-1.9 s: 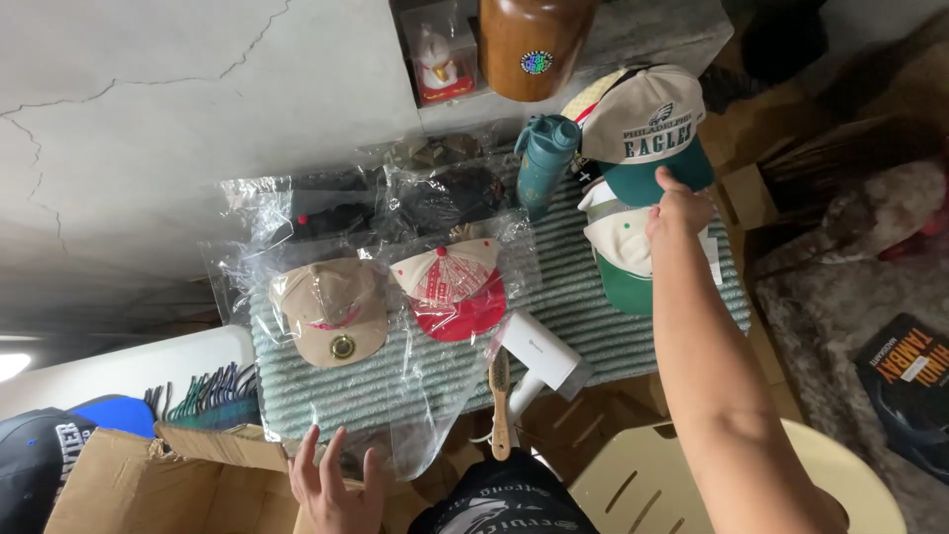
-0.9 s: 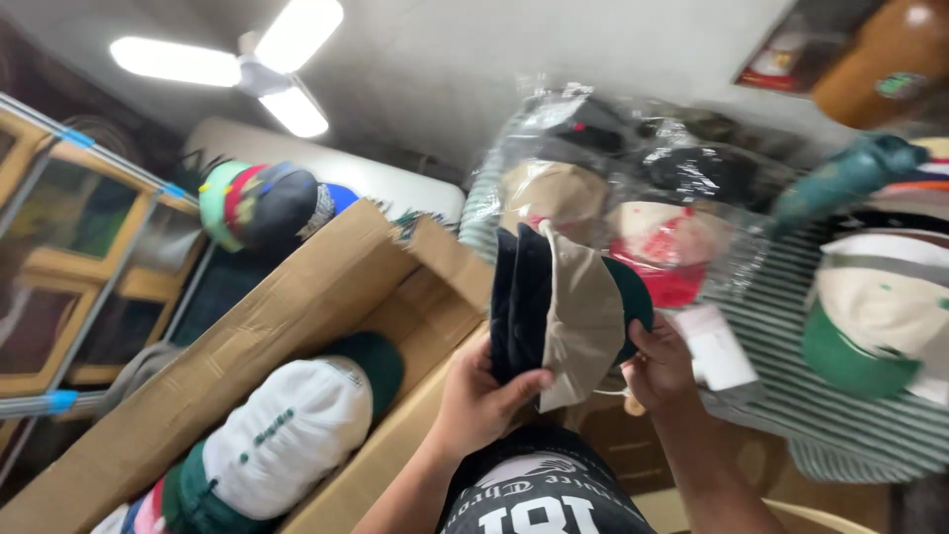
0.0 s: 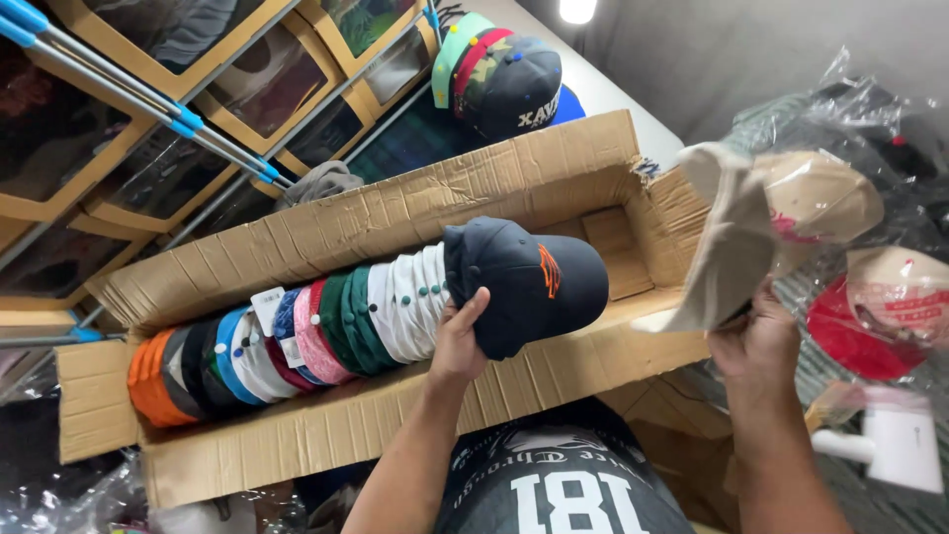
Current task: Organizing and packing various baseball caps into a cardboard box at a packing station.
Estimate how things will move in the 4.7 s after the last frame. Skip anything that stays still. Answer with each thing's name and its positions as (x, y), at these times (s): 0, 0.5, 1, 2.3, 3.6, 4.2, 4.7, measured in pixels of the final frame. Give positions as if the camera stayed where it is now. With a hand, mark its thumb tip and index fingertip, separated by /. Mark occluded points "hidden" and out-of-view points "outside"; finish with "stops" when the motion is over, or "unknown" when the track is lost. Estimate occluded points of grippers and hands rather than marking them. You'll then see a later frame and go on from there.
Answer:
beige Eagles cap with teal brim: (719, 245) (598, 253) (541, 280) (487, 267) (481, 248) stops
bunch of navy caps: (519, 285) (507, 277) (490, 280) (468, 257) stops
left hand: (491, 273)/(488, 271) (507, 287)/(500, 308) (493, 290)/(477, 291) (570, 299)/(546, 253) unknown
right hand: (768, 274)/(748, 262) (662, 212)/(659, 216) (547, 292)/(544, 233) (617, 358)/(631, 323) outside outside outside

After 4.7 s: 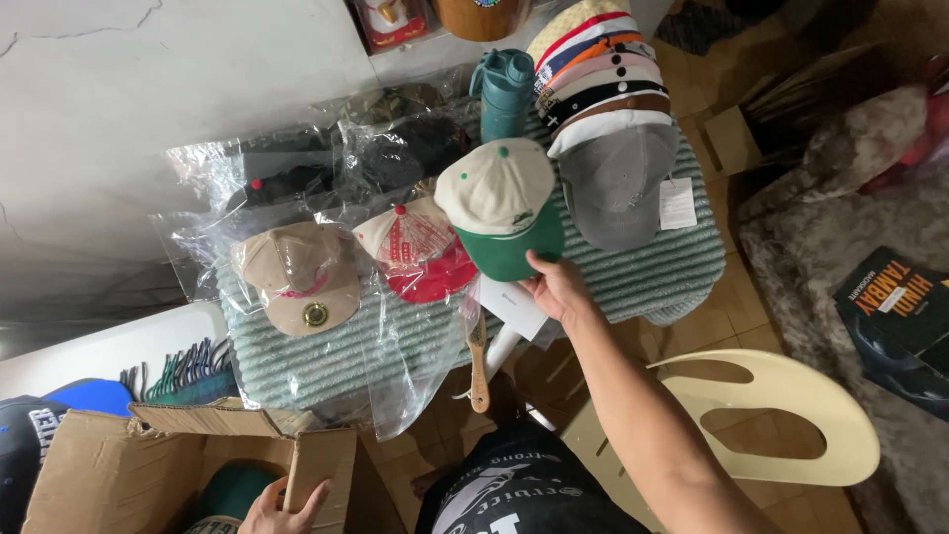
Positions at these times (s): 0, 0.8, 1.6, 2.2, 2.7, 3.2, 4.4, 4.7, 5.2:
cream cap with green brim: (501, 205) (535, 167) stops
grey corduroy cap: (615, 184) (647, 202) (573, 213) (507, 230) stops
olive green cap with red logo: hidden (597, 168) (597, 168) (597, 168) (635, 178) outside outside outside outside
left hand: outside/(330, 471) outside/(330, 474) (329, 467)/(290, 481) (332, 467)/(291, 483) (329, 520)/(319, 476) (316, 493)/(277, 484) outside outside outside
right hand: (528, 251)/(529, 248) (641, 249)/(667, 251) (589, 255)/(586, 243) (616, 245)/(621, 244) (638, 236)/(667, 220) (534, 333)/(542, 278) (189, 517)/(172, 485) (206, 508)/(169, 491) outside/(178, 513)

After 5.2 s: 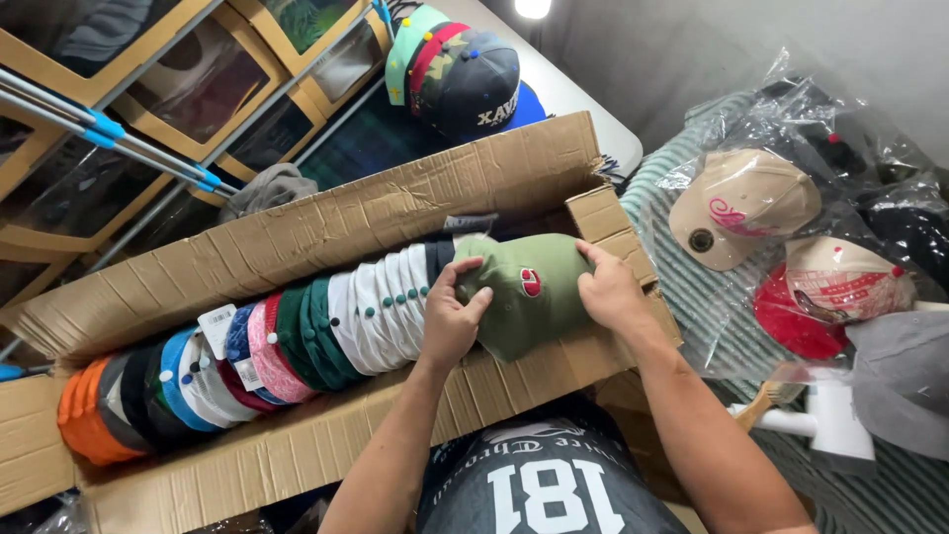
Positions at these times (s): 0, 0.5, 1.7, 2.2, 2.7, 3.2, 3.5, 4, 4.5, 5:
olive green cap with red logo: (525, 291) (535, 264) (477, 263) stops
white cap with navy patterned band: outside outside outside outside outside (852, 296) (666, 285) (545, 267) (521, 262) (515, 262)
left hand: (491, 290)/(480, 257) (532, 272)/(519, 244) (622, 326)/(602, 294) (614, 327)/(588, 305) (641, 332)/(608, 314) (641, 304)/(642, 265) (579, 307)/(574, 270) (521, 294)/(468, 249) (540, 314)/(514, 269) (523, 328)/(522, 270)
right hand: (584, 279)/(570, 246) (558, 267)/(562, 239) outside outside outside (882, 358)/(899, 348) (730, 315)/(738, 296) (605, 267)/(611, 234) (534, 270)/(537, 247) (535, 288)/(522, 252)

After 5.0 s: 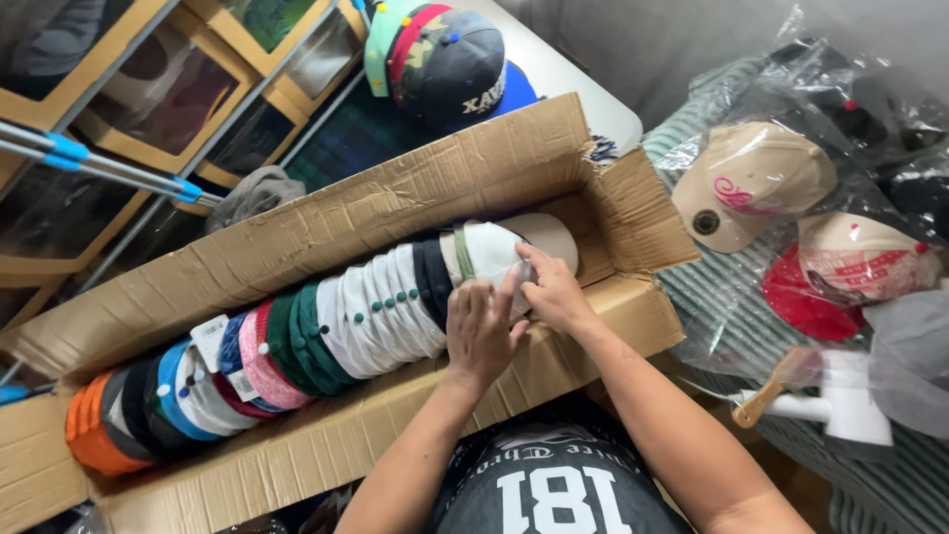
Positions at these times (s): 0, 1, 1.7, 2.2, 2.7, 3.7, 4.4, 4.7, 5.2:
grey corduroy cap: (910, 356) (910, 356) (910, 356) (910, 356) (910, 356) outside (561, 253) (525, 260) (533, 251)
white cap with navy patterned band: (512, 258) (488, 256) (478, 241) stops
brown cap: outside outside outside (920, 458) outside hidden (931, 447) stops
left hand: (521, 327)/(516, 269) (559, 302)/(542, 248) (562, 292)/(555, 287) unknown
right hand: (533, 285)/(518, 247) outside outside (911, 495)/(901, 504) outside outside (621, 218)/(635, 190) (570, 280)/(566, 242) (551, 297)/(534, 243)

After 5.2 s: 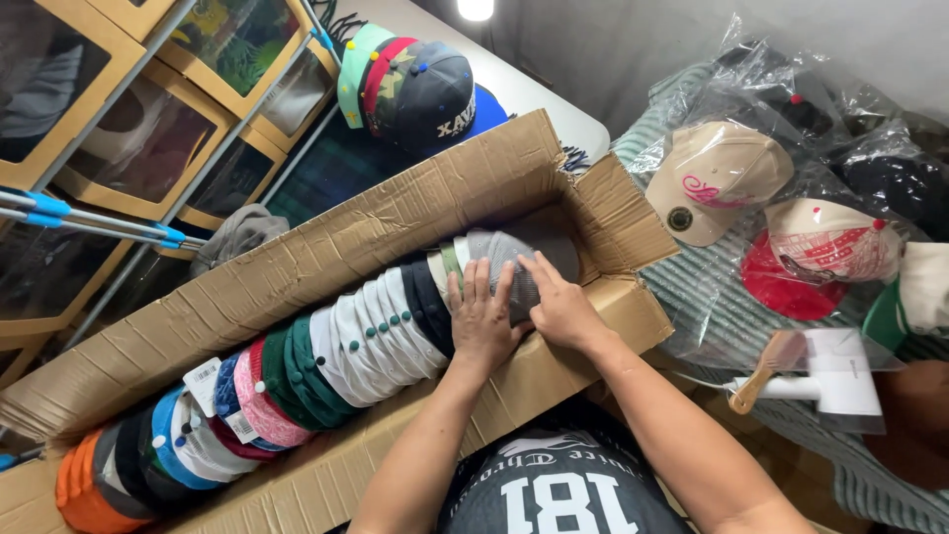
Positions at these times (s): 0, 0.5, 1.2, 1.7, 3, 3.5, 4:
brown cap: (912, 415) (912, 415) (912, 415) (893, 386) (921, 390) stops
left hand: (529, 330)/(509, 264) (542, 318)/(532, 262) (602, 319)/(575, 300) (587, 313)/(561, 305) unknown
right hand: (541, 307)/(519, 256) (594, 342)/(568, 318) outside outside outside outside outside

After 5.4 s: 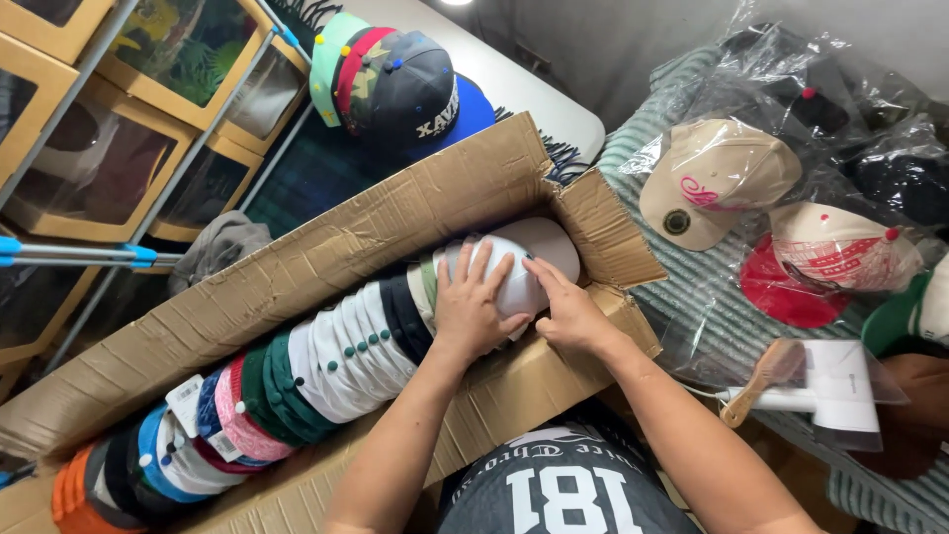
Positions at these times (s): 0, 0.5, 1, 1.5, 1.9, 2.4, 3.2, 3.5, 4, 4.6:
left hand: (529, 323)/(512, 258) (547, 308)/(537, 253) (632, 364)/(621, 313) (624, 363)/(613, 312) (618, 362)/(607, 312) (615, 361)/(603, 315) (612, 358)/(601, 313) (613, 357)/(600, 312) (612, 358)/(598, 312) (625, 361)/(611, 312)
right hand: (546, 322)/(525, 261) (637, 334)/(621, 314) outside outside outside outside outside outside outside outside

